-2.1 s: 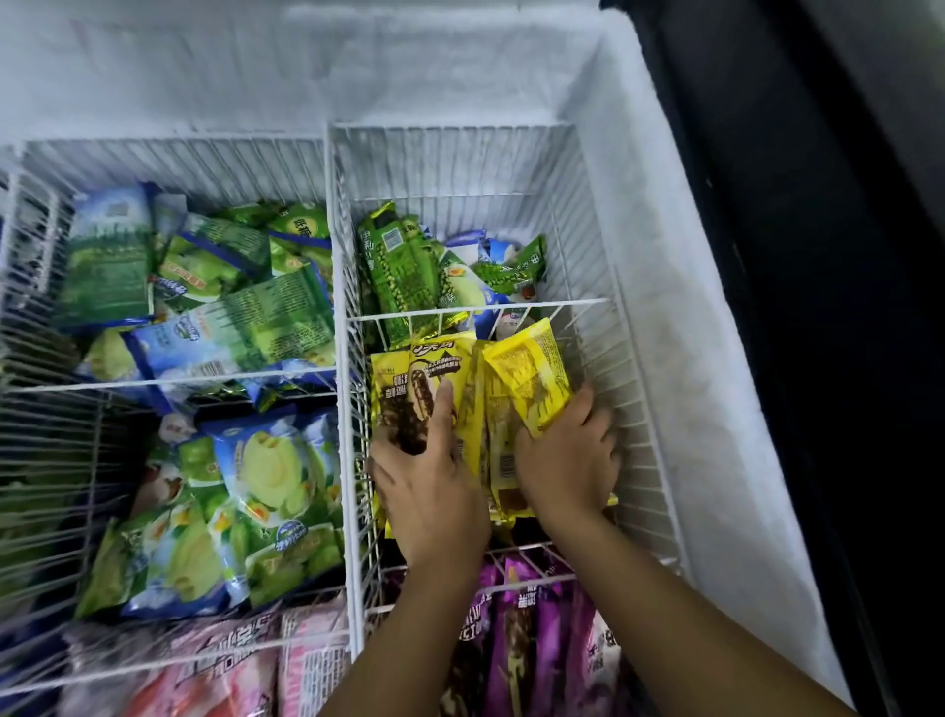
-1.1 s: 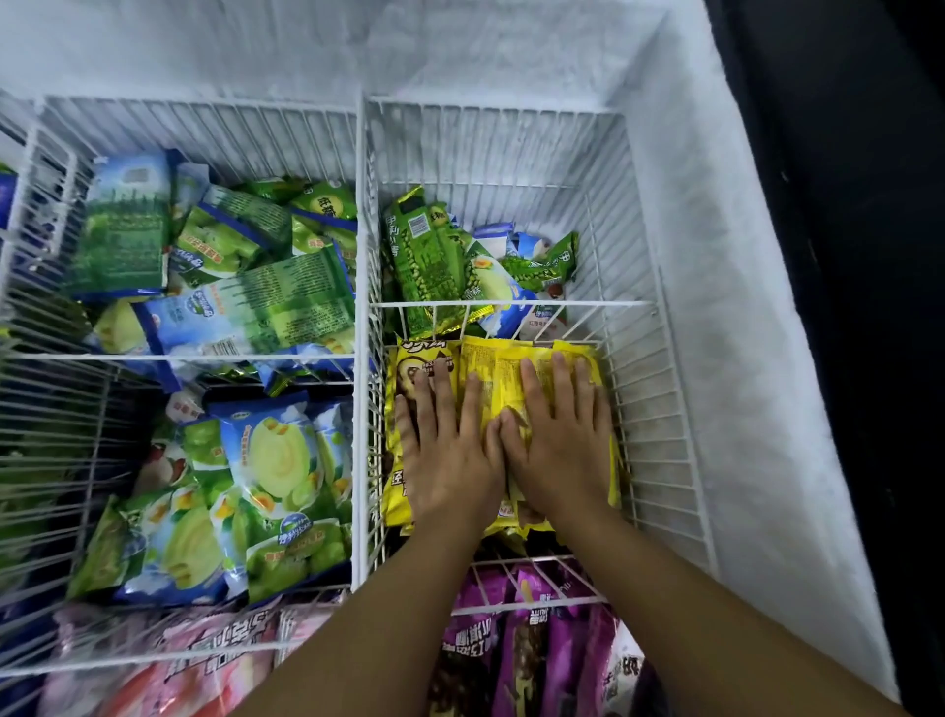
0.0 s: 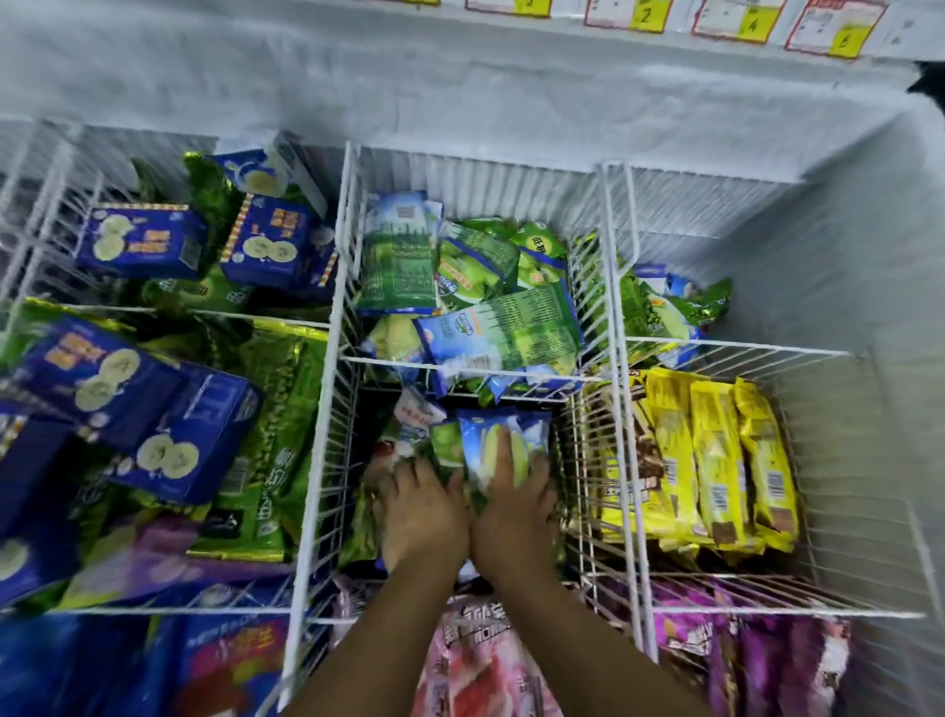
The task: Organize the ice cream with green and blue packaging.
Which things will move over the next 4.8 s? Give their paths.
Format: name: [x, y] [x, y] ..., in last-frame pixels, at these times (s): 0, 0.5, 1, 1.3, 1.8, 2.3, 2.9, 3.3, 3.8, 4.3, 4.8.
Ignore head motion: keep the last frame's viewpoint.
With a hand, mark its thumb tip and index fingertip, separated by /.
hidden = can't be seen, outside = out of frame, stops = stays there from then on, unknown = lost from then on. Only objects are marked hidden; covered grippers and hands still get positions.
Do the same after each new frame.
green and blue melon ice cream pack: [428, 510] [442, 513] [449, 504] [448, 500] [446, 292] [431, 278] [435, 295] stops
bunch of green and blue melon ice cream packs: [505, 470] [507, 460] [501, 458] [504, 448] [507, 244] [502, 255] [515, 276] stops
green and blue melon ice cream pack: hidden hidden hidden hidden [430, 493] [430, 493] [430, 493] [420, 488] [437, 479] [430, 318] [409, 278]
green and blue barcode ice cream pack: hidden hidden hidden hidden [511, 476] [511, 476] [514, 463] [518, 466] [526, 463] [540, 308] [497, 275]
left hand: [449, 469]/[417, 465] [456, 453]/[435, 436] [454, 491]/[451, 466] [458, 473]/[459, 452] [444, 242]/[439, 236] [443, 241]/[432, 214] [468, 512]/[443, 416] [454, 500]/[415, 417] [477, 470]/[432, 416] [484, 307]/[393, 247] [474, 368]/[474, 352]
right hand: [454, 478]/[505, 425] [456, 466]/[507, 414] [469, 472]/[499, 405] [464, 484]/[507, 397] [466, 274]/[517, 170] [461, 241]/[504, 201] [477, 470]/[511, 416] [482, 476]/[518, 415] [486, 471]/[526, 402] [490, 305]/[547, 236] [508, 343]/[522, 308]

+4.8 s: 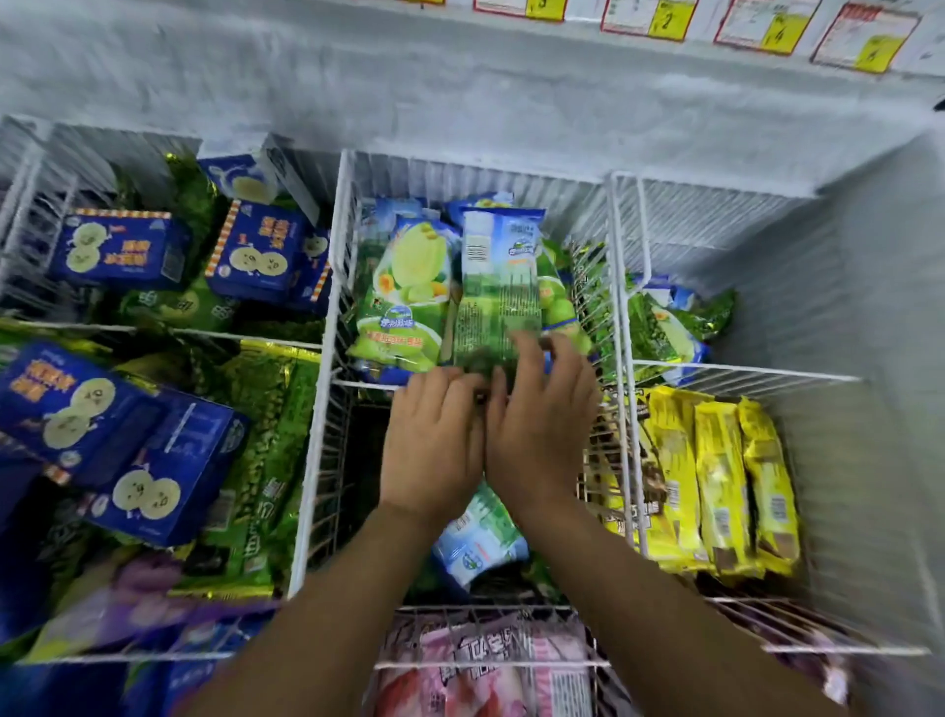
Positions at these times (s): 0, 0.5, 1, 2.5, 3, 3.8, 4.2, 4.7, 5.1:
green and blue ice cream pack: hidden [418, 517] [431, 481] [429, 87] [402, 225] [380, 245] stops
bunch of green and blue ice cream packs: [480, 535] [480, 460] [492, 518] [602, 90] [512, 240] [512, 262] stops
green and blue ice cream pack: hidden hidden hidden [421, 536] [421, 536] [402, 485] [425, 491] [410, 484] [434, 462]
green and blue ice cream pack: hidden hidden hidden [451, 472] [451, 472] [444, 466] [452, 459] [469, 468] [522, 448]
left hand: [474, 398]/[474, 378] [486, 538]/[464, 477] [438, 530]/[385, 488] [526, 179]/[400, 137] [440, 248]/[422, 188] [417, 490]/[370, 472] [434, 503]/[388, 465] [443, 486]/[378, 455] [468, 473]/[400, 412]
right hand: [510, 369]/[525, 331] [487, 523]/[492, 451] [458, 497]/[490, 438] [545, 145]/[650, 107] [514, 228]/[587, 207] [431, 485]/[444, 441] [458, 476]/[484, 479] [455, 495]/[477, 436] [506, 487]/[531, 415]

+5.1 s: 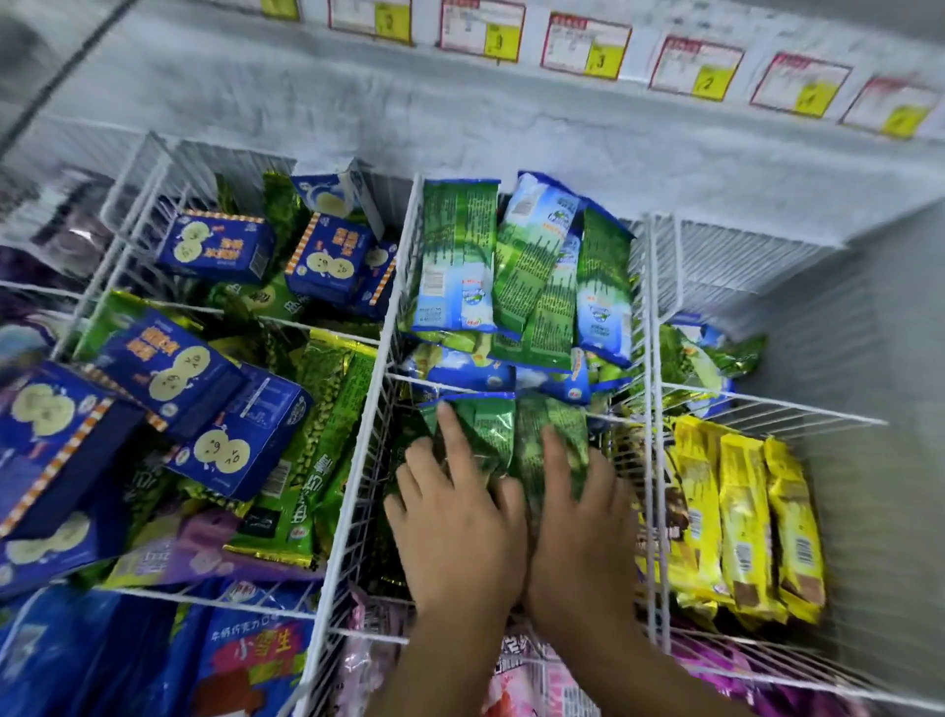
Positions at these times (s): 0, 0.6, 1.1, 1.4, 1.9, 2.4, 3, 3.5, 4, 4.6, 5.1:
green and blue ice cream pack: [472, 458] [473, 257] [483, 273] stops
green and blue ice cream pack: [552, 458] [567, 269] stops
green mung bean ice cream pack: hidden hidden hidden hidden hidden hidden [690, 328] [643, 316] [658, 336] [667, 334] [703, 343]
green mung bean ice cream pack: hidden hidden hidden hidden hidden hidden hidden [664, 339] [717, 340] [724, 337] [774, 349]
left hand: [503, 471]/[444, 412] [509, 278]/[491, 227] [396, 426]/[392, 397] [418, 430]/[421, 406] [525, 344]/[520, 326] [567, 362]/[560, 358] [756, 405]/[752, 377] [667, 338]/[632, 311] [660, 361]/[634, 313] [670, 372]/[670, 322] [733, 415]/[705, 320]
right hand: [534, 493]/[563, 427] [525, 290]/[554, 242] [415, 430]/[411, 364] [437, 453]/[428, 380] [501, 384]/[540, 331] [549, 385]/[590, 323] [748, 420]/[793, 367] [674, 356]/[678, 319] [714, 356]/[737, 334] [709, 348]/[723, 319] [729, 431]/[767, 330]

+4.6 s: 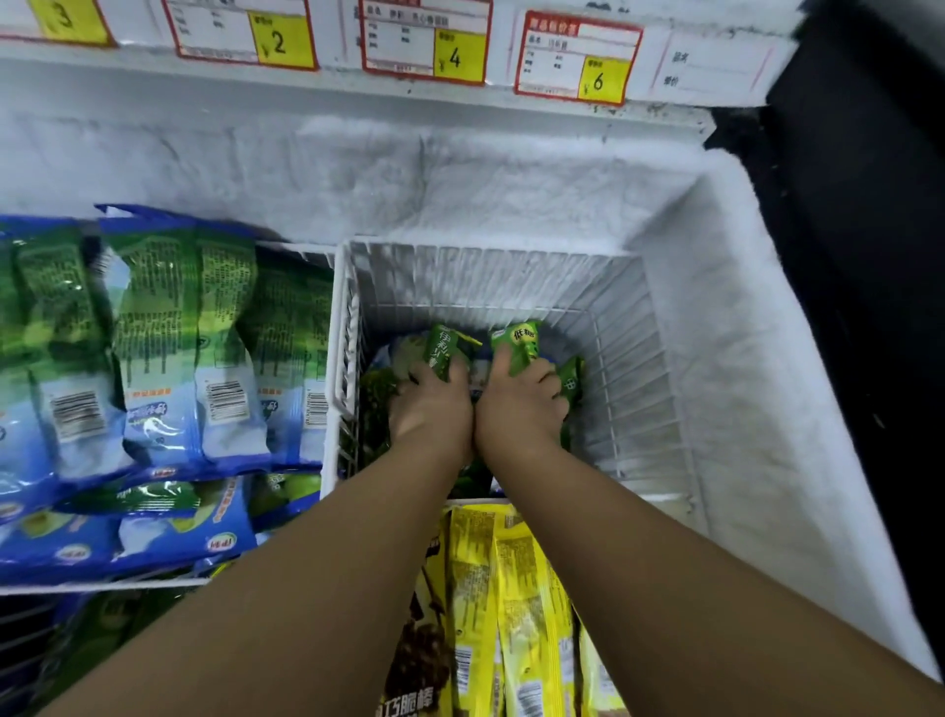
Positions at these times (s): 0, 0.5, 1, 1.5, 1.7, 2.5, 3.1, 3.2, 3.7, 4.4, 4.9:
green mung bean ice cream pack: [443, 377] [18, 611] outside [143, 692] outside hidden hidden hidden hidden hidden hidden
green mung bean ice cream pack: [517, 370] [281, 542] outside [234, 683] [176, 714] hidden hidden hidden hidden hidden hidden
green mung bean ice cream pack: hidden hidden hidden hidden hidden [414, 369] [417, 364] [410, 366] [426, 341] [0, 255] [68, 684]
green mung bean ice cream pack: [569, 381] [569, 381] [569, 381] [569, 381] [569, 381] [563, 382] [559, 383] [560, 379] [532, 377] [361, 260] [219, 692]
left hand: [452, 427]/[453, 358] outside/[103, 517] outside/[110, 671] [153, 687]/[165, 597] outside/[95, 629] [451, 398]/[405, 359] [444, 389]/[434, 333] [436, 414]/[432, 335] [459, 399]/[446, 314] [182, 440]/[145, 212] outside/[116, 606]
right hand: [497, 388]/[515, 346] outside/[222, 525] outside/[164, 678] [174, 707]/[218, 601] outside/[120, 639] [516, 391]/[540, 320] [482, 416]/[479, 394] [485, 399]/[484, 381] [511, 378]/[510, 361] [247, 274]/[365, 247] [212, 626]/[264, 592]

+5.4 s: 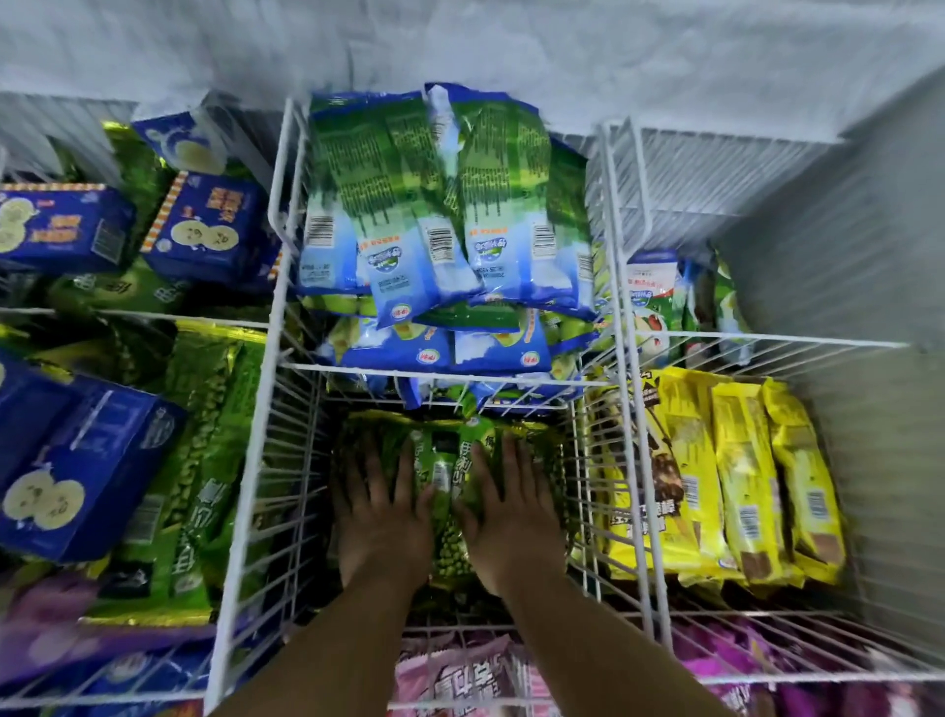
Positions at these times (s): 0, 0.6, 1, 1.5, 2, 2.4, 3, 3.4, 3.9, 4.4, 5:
green and blue ice cream pack: [325, 207] [325, 207] [325, 207] [345, 222] [349, 221] [339, 224] [369, 199] [387, 75] [713, 96] [635, 247] [606, 277]
bunch of green and blue ice cream packs: [569, 229] [569, 229] [569, 229] [541, 233] [531, 233] [534, 237] [548, 215] [608, 109] [895, 127] [726, 263] [683, 303]
green and blue ice cream pack: [391, 207] [391, 207] [384, 196] [385, 243] [389, 240] [389, 252] [417, 220] [443, 109] [736, 133] [639, 264] [612, 299]
green and blue ice cream pack: [505, 200] [505, 200] [499, 189] [493, 225] [489, 232] [479, 248] [506, 215] [561, 96] [875, 105] [712, 257] [678, 310]
green mung bean ice cream pack: [387, 480] [417, 485] stops
green mung bean ice cream pack: [472, 495] [494, 491] stops
left hand: [424, 480]/[394, 433] [454, 443]/[436, 430] [433, 204]/[366, 158] [455, 218]/[387, 161] [439, 216]/[339, 146] [435, 241]/[354, 148] [459, 193]/[371, 87] [520, 68]/outside [817, 97]/outside [683, 244]/[640, 194] [653, 265]/[643, 215]
right hand: [458, 491]/[476, 438] [474, 470]/[476, 429] [459, 209]/[489, 149] [455, 224]/[534, 135] [448, 237]/[522, 164] [452, 259]/[529, 179] [459, 209]/[550, 138] [511, 99]/outside [811, 115]/outside [687, 246]/[755, 210] [695, 299]/[729, 260]

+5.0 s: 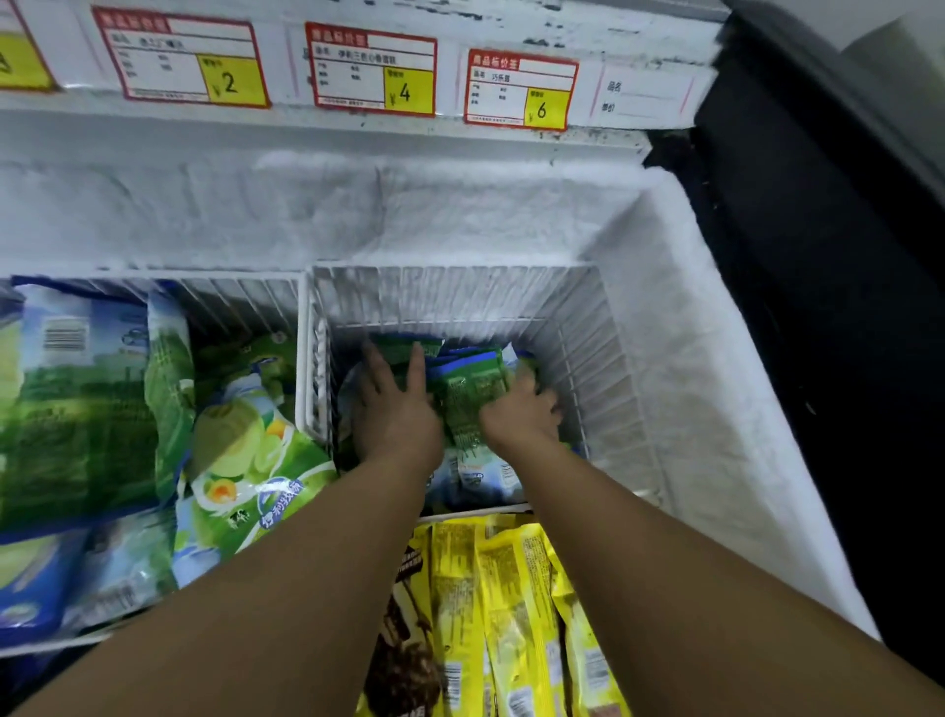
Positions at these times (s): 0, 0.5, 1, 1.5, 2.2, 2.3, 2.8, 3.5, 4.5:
bunch of green and blue melon ice cream packs: [248, 480] [248, 480] [248, 480] [248, 480] [248, 480] [259, 477] [112, 387] [182, 404] [177, 260]
green and blue melon ice cream pack: outside outside outside outside [15, 403] [12, 397] [19, 406] [28, 427] [49, 225]
green and blue barcode ice cream pack: [77, 407] [77, 407] [77, 407] [77, 407] [58, 406] [52, 400] [62, 389] [59, 388] [39, 141]
bunch of green and blue ice cream packs: [495, 407] [476, 394] [484, 392] [459, 398] [407, 410] [407, 410] [407, 410] [407, 410] hidden
green and blue ice cream pack: [413, 414] [411, 415] [414, 408] [389, 419] [322, 448] [322, 448] hidden hidden hidden
green and blue ice cream pack: [475, 426] [471, 426] [482, 420] [472, 424] [456, 430] [456, 430] [456, 430] [456, 430] hidden
left hand: [435, 385]/[421, 331] [481, 387]/[452, 369] [461, 413]/[463, 354] [429, 371]/[430, 305] [64, 437]/outside [47, 435]/outside [95, 407]/[12, 333] [99, 424]/outside [137, 254]/outside
right hand: [488, 415]/[526, 365] [505, 389]/[541, 344] [457, 441]/[475, 362] [460, 401]/[469, 339] [220, 478]/[157, 352] [211, 483]/[165, 348] [109, 397]/[62, 251] [171, 418]/[158, 315] [135, 264]/[212, 74]

